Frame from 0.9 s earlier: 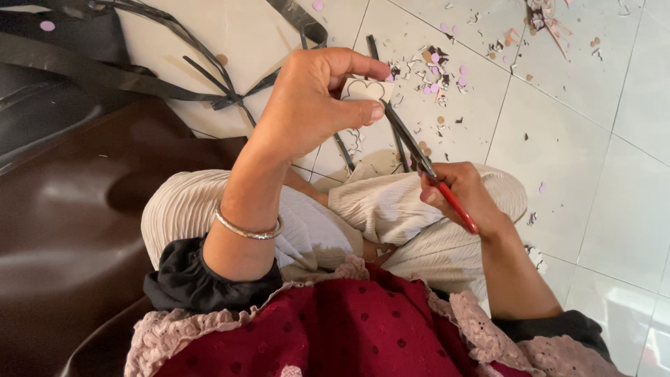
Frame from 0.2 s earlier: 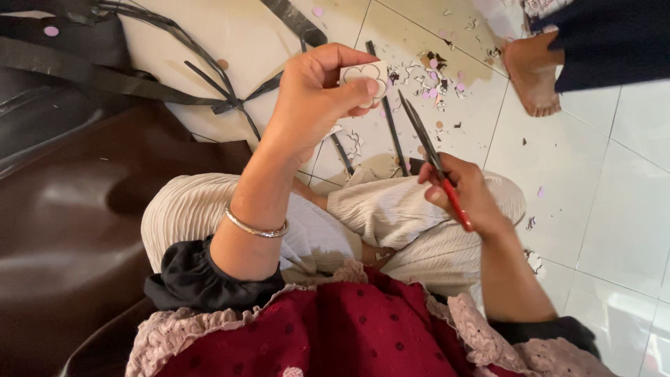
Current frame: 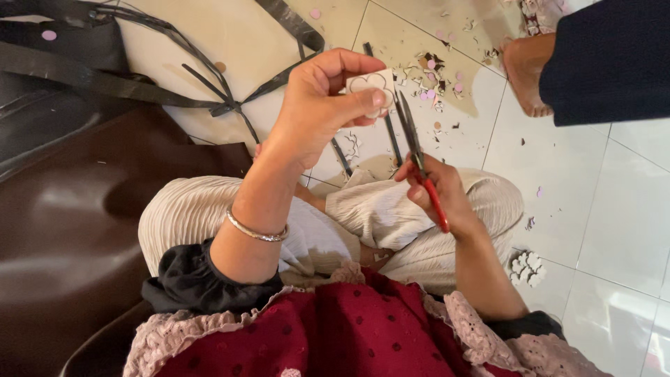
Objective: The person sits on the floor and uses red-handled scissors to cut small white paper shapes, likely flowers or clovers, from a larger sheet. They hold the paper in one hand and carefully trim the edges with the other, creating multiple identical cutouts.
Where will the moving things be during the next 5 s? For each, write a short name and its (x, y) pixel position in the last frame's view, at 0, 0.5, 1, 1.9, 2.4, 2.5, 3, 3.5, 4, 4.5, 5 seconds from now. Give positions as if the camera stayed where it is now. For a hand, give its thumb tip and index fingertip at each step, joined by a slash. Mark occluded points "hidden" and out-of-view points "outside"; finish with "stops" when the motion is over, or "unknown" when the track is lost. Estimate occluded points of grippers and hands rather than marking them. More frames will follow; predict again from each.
red-handled scissors: (420, 163) (417, 164) (411, 159) (410, 152) (410, 151) (410, 151) (420, 152) (422, 151) (418, 150) (420, 144) (414, 141)
white paper piece with flower outline: (371, 92) (386, 110) (393, 111) (406, 116) (410, 118) (411, 118) (409, 121) (407, 123) (392, 116) (385, 120) (375, 107)
left hand: (379, 96)/(379, 71) (393, 112)/(384, 86) (391, 102)/(383, 91) (400, 105)/(388, 99) (401, 107)/(391, 100) (402, 109)/(392, 102) (400, 109)/(393, 99) (398, 110)/(394, 99) (399, 105)/(394, 106) (395, 110)/(390, 112) (386, 100)/(380, 105)
right hand: (409, 191)/(403, 180) (412, 189)/(397, 172) (423, 187)/(385, 173) (430, 189)/(400, 185) (429, 192)/(399, 181) (428, 190)/(400, 181) (441, 185)/(417, 176) (433, 182)/(416, 174) (428, 178)/(410, 170) (438, 183)/(432, 171) (420, 180)/(415, 171)

